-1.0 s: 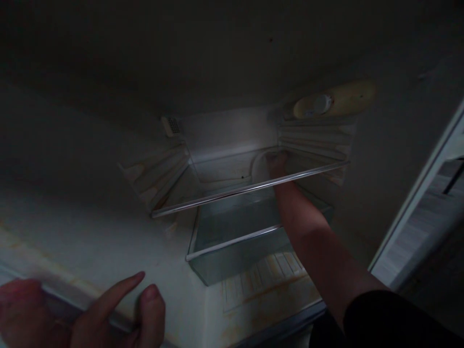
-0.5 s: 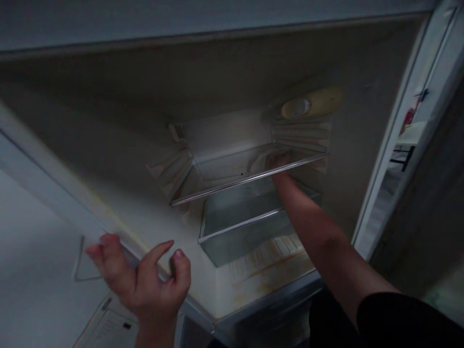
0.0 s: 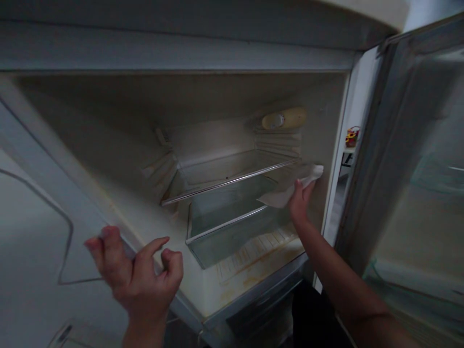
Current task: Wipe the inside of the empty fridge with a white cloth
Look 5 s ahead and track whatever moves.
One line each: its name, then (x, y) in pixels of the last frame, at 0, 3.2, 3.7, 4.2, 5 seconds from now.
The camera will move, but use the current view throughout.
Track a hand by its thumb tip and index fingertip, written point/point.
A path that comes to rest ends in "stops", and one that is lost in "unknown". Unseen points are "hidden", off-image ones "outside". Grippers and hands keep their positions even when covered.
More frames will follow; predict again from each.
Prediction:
white cloth: (291, 184) hidden (198, 218) (262, 192) hidden
left hand: (169, 254)/(171, 240) (175, 250)/(173, 241) stops

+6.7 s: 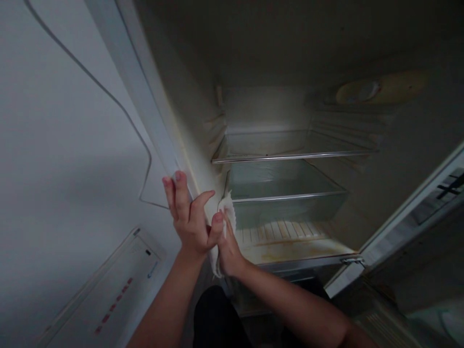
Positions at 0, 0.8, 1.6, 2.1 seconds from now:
white cloth: (223, 227) hidden (296, 261) (299, 261)
left hand: (219, 212)/(215, 192) (222, 207)/(217, 199) (306, 278)/(300, 257) (292, 246)/(287, 253)

